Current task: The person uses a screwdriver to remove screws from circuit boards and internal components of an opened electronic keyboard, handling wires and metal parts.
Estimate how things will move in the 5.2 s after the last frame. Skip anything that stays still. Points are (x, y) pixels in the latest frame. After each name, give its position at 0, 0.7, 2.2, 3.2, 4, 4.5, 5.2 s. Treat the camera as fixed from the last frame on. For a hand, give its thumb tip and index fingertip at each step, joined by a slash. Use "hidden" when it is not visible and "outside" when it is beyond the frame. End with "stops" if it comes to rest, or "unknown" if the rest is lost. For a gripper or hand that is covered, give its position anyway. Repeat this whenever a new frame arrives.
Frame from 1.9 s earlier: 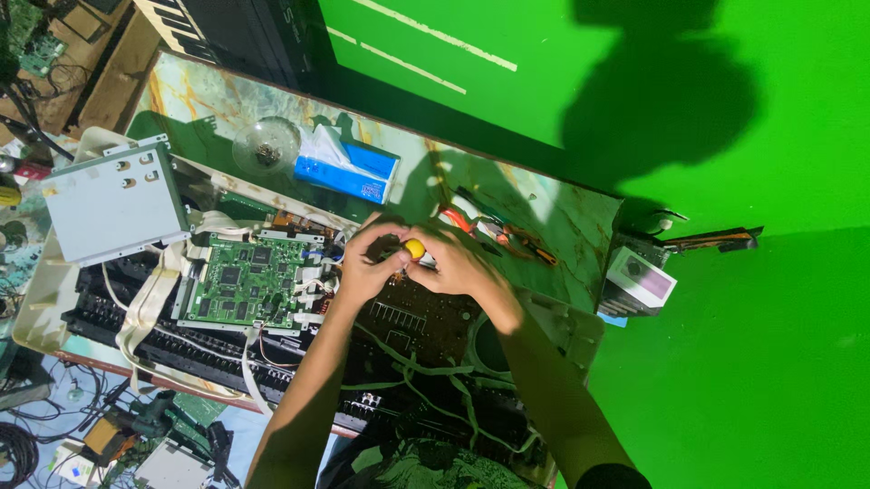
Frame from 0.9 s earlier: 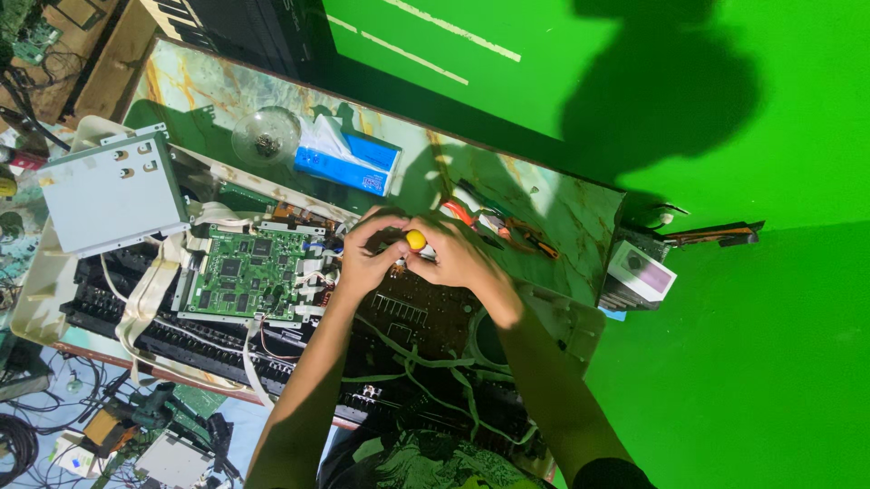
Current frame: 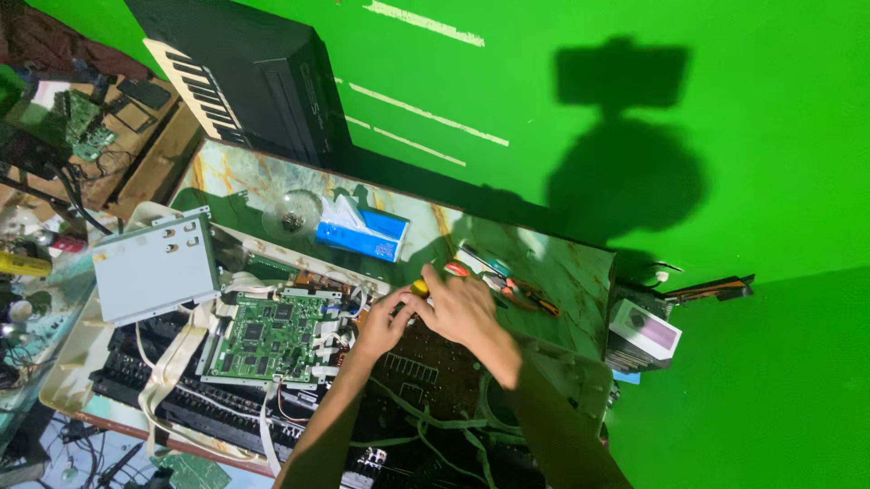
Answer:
red and yellow screwdriver: (419, 289) (418, 287) (422, 300) (418, 305) (422, 307) (416, 303) (447, 296)
left hand: (412, 306)/(413, 287) (412, 308)/(414, 288) (417, 315)/(419, 295) (419, 317)/(415, 307) (403, 313)/(405, 296) (404, 315)/(407, 303) (415, 321)/(410, 307)
right hand: (408, 300)/(430, 269) (414, 298)/(431, 265) (415, 298)/(427, 283) (408, 304)/(424, 285) (407, 298)/(417, 278) (410, 317)/(417, 288) (436, 308)/(437, 286)

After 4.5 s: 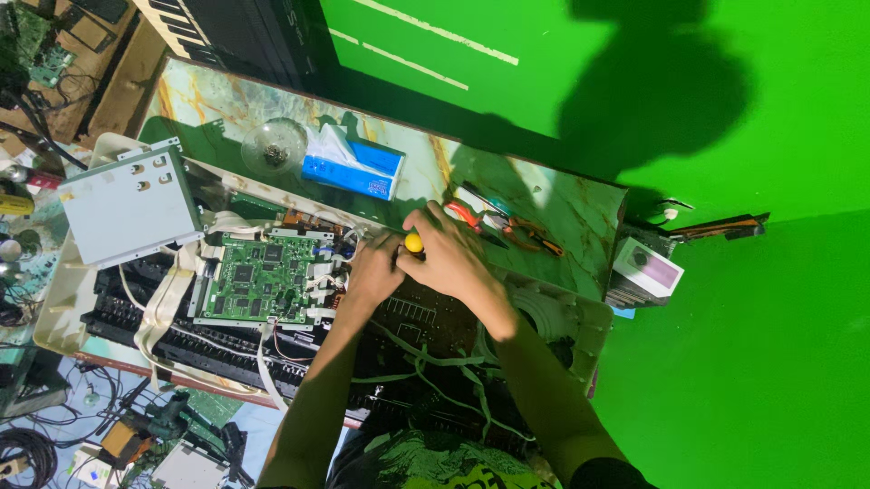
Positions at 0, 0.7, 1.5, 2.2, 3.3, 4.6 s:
red and yellow screwdriver: (413, 243) (446, 236) (452, 250) (449, 254) (445, 256) (445, 271)
left hand: (401, 253)/(404, 241) (413, 260)/(408, 245) (407, 260)/(412, 248) (402, 260)/(414, 249) (422, 261)/(416, 242) (417, 257)/(411, 259)
right hand: (407, 258)/(414, 227) (435, 248)/(435, 224) (436, 261)/(441, 240) (437, 267)/(439, 247) (433, 270)/(432, 252) (432, 278)/(434, 262)

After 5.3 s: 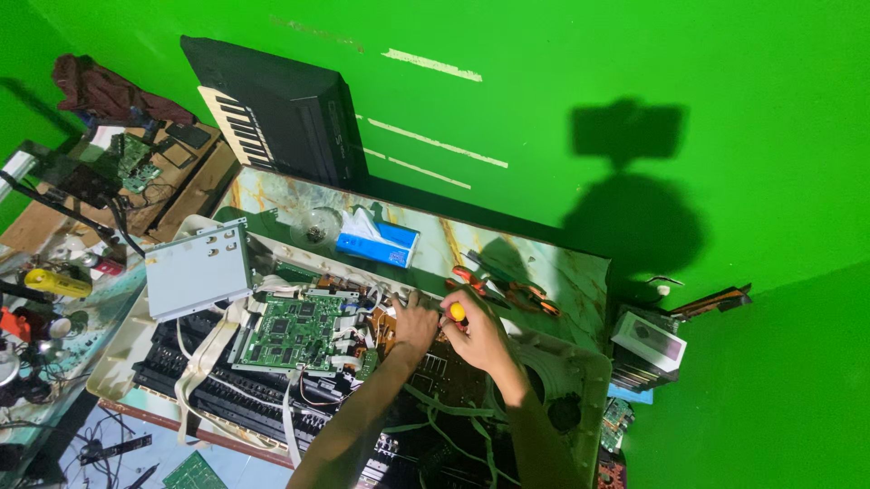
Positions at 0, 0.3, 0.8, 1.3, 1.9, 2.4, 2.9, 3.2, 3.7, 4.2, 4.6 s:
red and yellow screwdriver: (455, 312) (460, 313) (460, 313) (457, 312) (454, 316) (451, 314) (451, 316) (458, 328) (461, 345) (448, 341) (464, 339)
left hand: (428, 320)/(424, 324) (429, 320)/(425, 324) (427, 319)/(418, 323) (425, 313)/(422, 318) (426, 319)/(422, 320) (426, 319)/(423, 321) (425, 319)/(422, 319) (429, 318)/(423, 318) (428, 317)/(423, 318) (423, 316)/(425, 303) (430, 325)/(427, 317)
right hand: (444, 319)/(447, 306) (448, 318)/(450, 304) (447, 318)/(449, 305) (445, 318)/(448, 305) (442, 324)/(445, 309) (440, 323)/(442, 308) (440, 326)/(442, 310) (448, 334)/(451, 319) (453, 345)/(461, 333) (450, 352)/(464, 352) (466, 379)/(473, 358)

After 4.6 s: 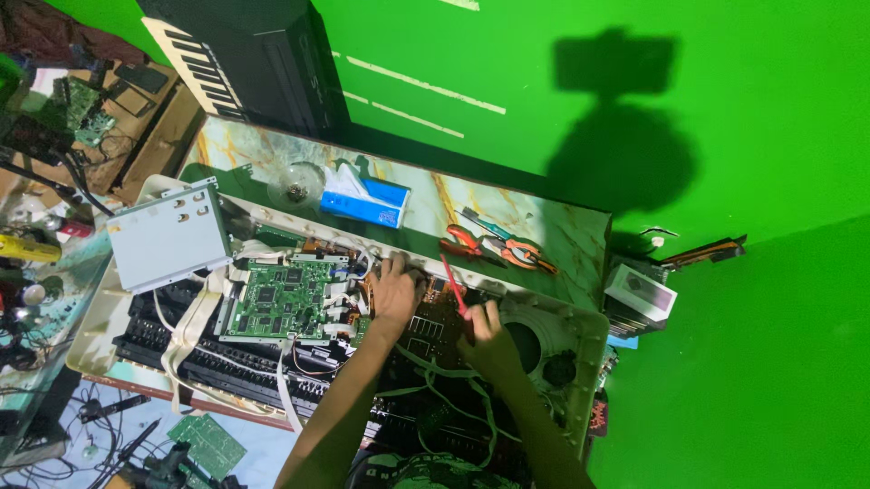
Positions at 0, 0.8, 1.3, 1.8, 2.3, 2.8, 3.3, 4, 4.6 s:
red and yellow screwdriver: (459, 299) (442, 283) (439, 284) (444, 289) hidden hidden hidden hidden hidden
left hand: (423, 283)/(420, 274) (423, 290)/(419, 281) (423, 292)/(417, 274) (413, 285)/(412, 275) (411, 285)/(413, 274) (417, 280)/(415, 272) (423, 285)/(423, 274) (427, 286)/(430, 273) (419, 305)/(420, 293)
right hand: (463, 338)/(469, 317) (445, 298)/(447, 274) (440, 303)/(440, 286) (446, 305)/(447, 294) (439, 314)/(443, 289) (437, 297)/(434, 291) (435, 291)/(432, 281) (436, 296)/(435, 279) (431, 295)/(436, 289)

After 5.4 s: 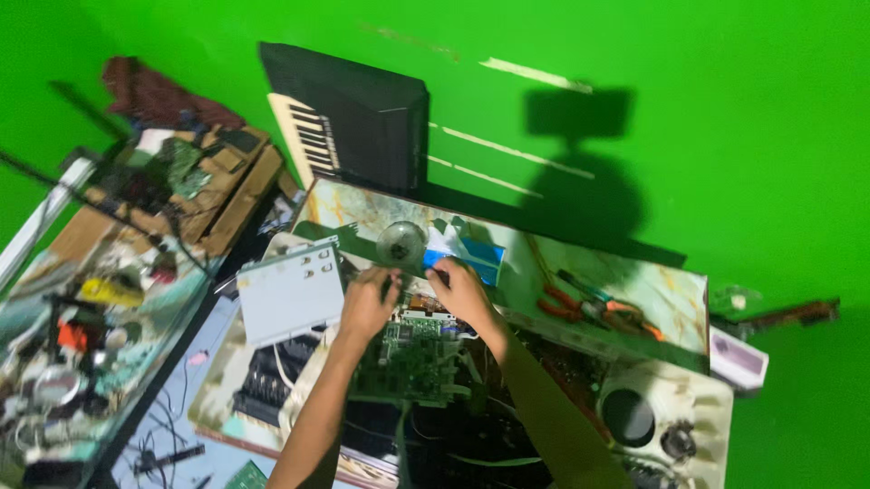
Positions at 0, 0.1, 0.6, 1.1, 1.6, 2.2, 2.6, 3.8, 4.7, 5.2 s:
red and yellow screwdriver: (574, 394) (574, 394) (574, 394) (574, 394) (574, 394) (575, 430) (569, 431) (547, 431) (521, 396) (511, 411)
left hand: (397, 281)/(396, 272) (389, 267)/(389, 254) (398, 249)/(396, 235) (400, 252)/(397, 237) (436, 325)/(434, 309) (528, 463)/(530, 442) (526, 467)/(523, 445) (495, 372)/(483, 352) (475, 364)/(465, 340) (478, 362)/(460, 358)
right hand: (428, 273)/(434, 273) (421, 256)/(425, 254) (413, 233)/(418, 229) (406, 243)/(407, 228) (492, 352)/(497, 331) (558, 457)/(564, 434) (564, 446)/(568, 427) (538, 444)/(546, 425) (508, 429)/(509, 416) (499, 438)/(504, 416)

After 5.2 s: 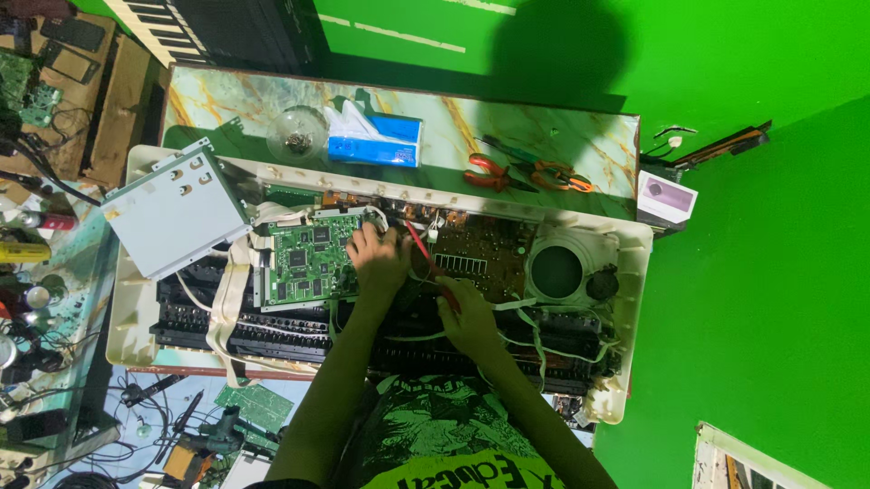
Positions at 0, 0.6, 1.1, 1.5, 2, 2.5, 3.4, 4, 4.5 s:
red and yellow screwdriver: (435, 272) (438, 283) (424, 263) (435, 251) (445, 193) (427, 173) (418, 146) (417, 153) (411, 172)
left hand: (410, 235)/(392, 236) (412, 237)/(393, 213) (408, 235)/(393, 216) (398, 227)/(386, 215) (399, 203)/(390, 204) (399, 196)/(397, 192) (396, 198)/(396, 192) (397, 198)/(398, 191) (412, 199)/(414, 188)
right hand: (440, 300)/(441, 279) (439, 298)/(441, 277) (433, 288)/(443, 273) (434, 266)/(444, 252) (436, 204)/(439, 187) (438, 181)/(420, 183) (429, 153)/(414, 158) (426, 157)/(412, 172) (415, 171)/(405, 178)

